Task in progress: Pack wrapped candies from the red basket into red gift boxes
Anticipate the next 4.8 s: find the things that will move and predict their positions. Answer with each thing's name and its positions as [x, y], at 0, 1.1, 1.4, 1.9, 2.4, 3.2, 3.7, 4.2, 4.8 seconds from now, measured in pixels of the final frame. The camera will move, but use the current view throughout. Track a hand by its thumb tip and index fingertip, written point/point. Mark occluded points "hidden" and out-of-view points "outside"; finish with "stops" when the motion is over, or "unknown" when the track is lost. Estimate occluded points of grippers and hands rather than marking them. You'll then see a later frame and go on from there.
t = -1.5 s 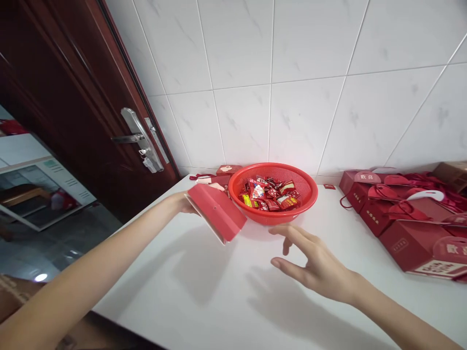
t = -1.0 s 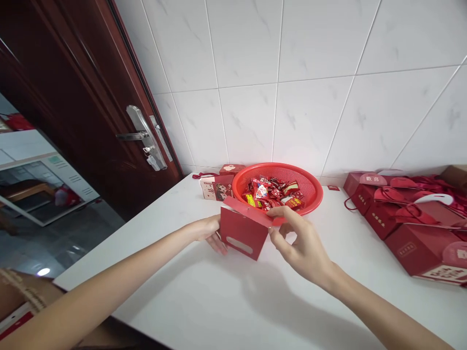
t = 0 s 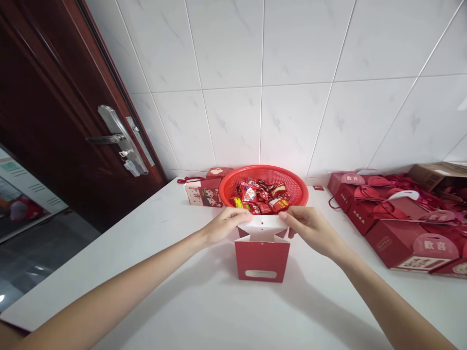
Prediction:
bunch of red wrapped candy packets: hidden hidden [271, 190] [281, 192] [280, 181] [279, 179] [290, 176] [287, 178] [293, 176]
left hand: [256, 215]/[250, 228] [266, 210]/[267, 205] [267, 198]/[266, 197] [266, 191]/[257, 191] [267, 188]/[259, 190] [274, 176]/[269, 175] [273, 168]/[274, 178] [279, 182]/[279, 190] [268, 213]/[285, 206]
right hand: [276, 212]/[291, 230] [279, 192]/[274, 188] [279, 198]/[274, 192] [285, 188]/[278, 182] [286, 180]/[284, 178] [276, 180]/[276, 175] [287, 171]/[288, 172] [283, 170]/[283, 173] [289, 166]/[288, 169]

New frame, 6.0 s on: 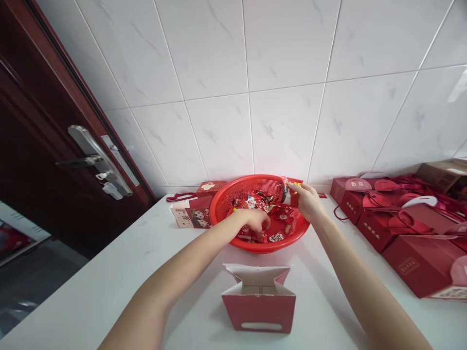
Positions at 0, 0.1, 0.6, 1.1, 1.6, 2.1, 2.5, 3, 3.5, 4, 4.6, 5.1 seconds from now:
bunch of red wrapped candy packets: [290, 192] [290, 192] [291, 192] [291, 193] [291, 193] [285, 192] [285, 194] [287, 192] [287, 192] [283, 197] [283, 195] [278, 197]
left hand: [260, 243]/[266, 234] [260, 239]/[264, 232] [268, 203]/[266, 207] [271, 200]/[273, 200] [276, 196]/[278, 198] [275, 192]/[274, 196] [280, 199]/[278, 203] [265, 202]/[275, 197] [271, 200]/[271, 186] [269, 184]/[265, 190] [272, 191]/[270, 192] [261, 197]/[261, 190]
right hand: [286, 182]/[286, 183] [285, 182]/[286, 183] [286, 181]/[286, 182] [286, 182]/[287, 185] [287, 183]/[288, 182] [286, 183]/[284, 182] [279, 187]/[288, 196] [283, 184]/[288, 192] [284, 184]/[290, 193] [279, 188]/[289, 197] [281, 187]/[289, 195] [277, 185]/[278, 192]

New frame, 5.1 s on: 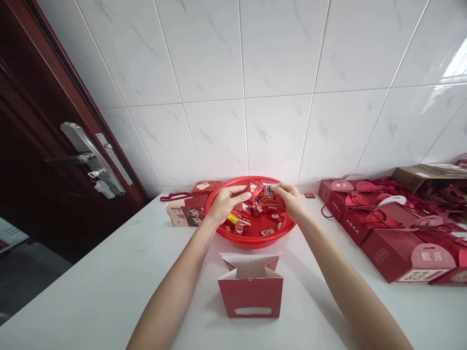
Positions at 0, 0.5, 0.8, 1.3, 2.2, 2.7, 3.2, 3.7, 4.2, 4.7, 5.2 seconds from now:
red gift box with oval window: [251, 289] [251, 289] [251, 289] [251, 289] [251, 289] [251, 289] [251, 289] [253, 289] [256, 268] stops
bunch of red wrapped candy packets: [269, 195] [270, 202] [274, 202] [273, 204] [277, 203] [267, 203] [274, 201] [287, 212] [270, 226] [274, 222] [276, 223]
left hand: [253, 196]/[254, 190] [253, 204]/[255, 192] [256, 206]/[256, 199] [252, 203]/[257, 203] [257, 206]/[250, 187] [252, 194]/[241, 183] [255, 198]/[243, 177] [242, 266]/[252, 264] [254, 256]/[259, 230] stops
right hand: [269, 185]/[270, 192] [265, 185]/[268, 195] [270, 185]/[274, 194] [268, 188]/[274, 198] [269, 186]/[276, 198] [257, 195]/[262, 198] [267, 194]/[267, 193] [285, 212]/[290, 210] [272, 229]/[281, 229] [258, 213]/[274, 221] [253, 222]/[257, 229]

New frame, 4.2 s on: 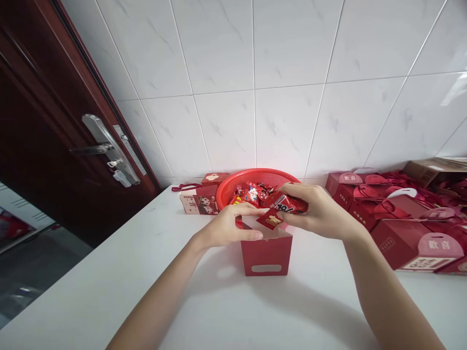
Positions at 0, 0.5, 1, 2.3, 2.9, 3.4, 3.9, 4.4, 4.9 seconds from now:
red gift box with oval window: [266, 250] [267, 248] [267, 248] [274, 252] [274, 248] [274, 251] [267, 238] [271, 249] [273, 254]
bunch of red wrapped candy packets: [281, 210] [286, 205] [287, 206] hidden hidden [275, 266] [264, 260] [271, 267] [272, 272]
left hand: [265, 237]/[269, 215] [265, 237]/[267, 216] [265, 239]/[268, 217] [264, 247]/[274, 215] [264, 245]/[271, 212] [264, 243]/[273, 213] [259, 219]/[261, 198] [262, 222]/[255, 222] [264, 222]/[264, 214]
right hand: [283, 213]/[291, 212] [271, 197]/[285, 205] [266, 204]/[269, 212] unknown

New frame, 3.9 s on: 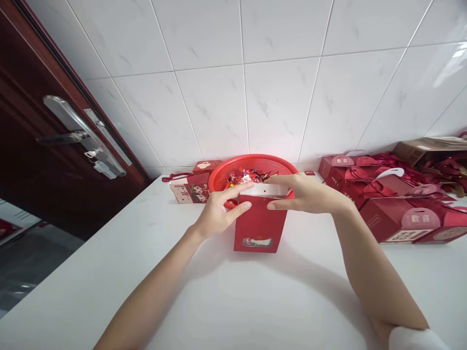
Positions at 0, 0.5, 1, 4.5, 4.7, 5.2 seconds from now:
red gift box with oval window: [260, 222] [264, 232] [266, 236] hidden hidden [444, 187]
gift box with cartoon couple: [189, 190] [189, 190] [189, 190] hidden [218, 222] [254, 239]
bunch of red wrapped candy packets: [257, 242] [264, 248] [265, 253] hidden hidden hidden
left hand: [251, 203]/[252, 183] [254, 206]/[248, 207] [256, 206]/[257, 198] unknown
right hand: [268, 203]/[260, 186] [269, 208]/[281, 206] [271, 213]/[288, 204] [305, 218]/[303, 223] [279, 227]/[275, 216] [269, 247]/[268, 242]

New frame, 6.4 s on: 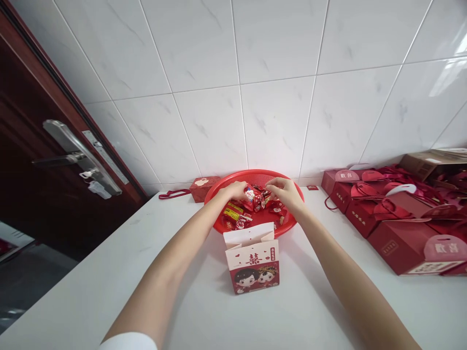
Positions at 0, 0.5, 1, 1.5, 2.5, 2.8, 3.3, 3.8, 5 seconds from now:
small bunch of red and maroon candies: hidden hidden hidden [269, 192] [276, 179] [275, 178] [278, 179] [284, 178] [274, 180]
left hand: [249, 202]/[249, 193] [246, 188]/[247, 191] [247, 211]/[248, 208] [253, 188]/[250, 186] [275, 182]/[274, 167] [276, 179]/[272, 162] [273, 178]/[276, 166] [263, 210]/[264, 208] [269, 182]/[266, 180]
right hand: [267, 186]/[267, 188] [268, 187]/[267, 189] [266, 191]/[266, 193] [267, 191]/[267, 191] [271, 182]/[274, 178] [272, 180]/[276, 179] [274, 176]/[277, 178] [277, 177]/[282, 179] [271, 183]/[273, 180]

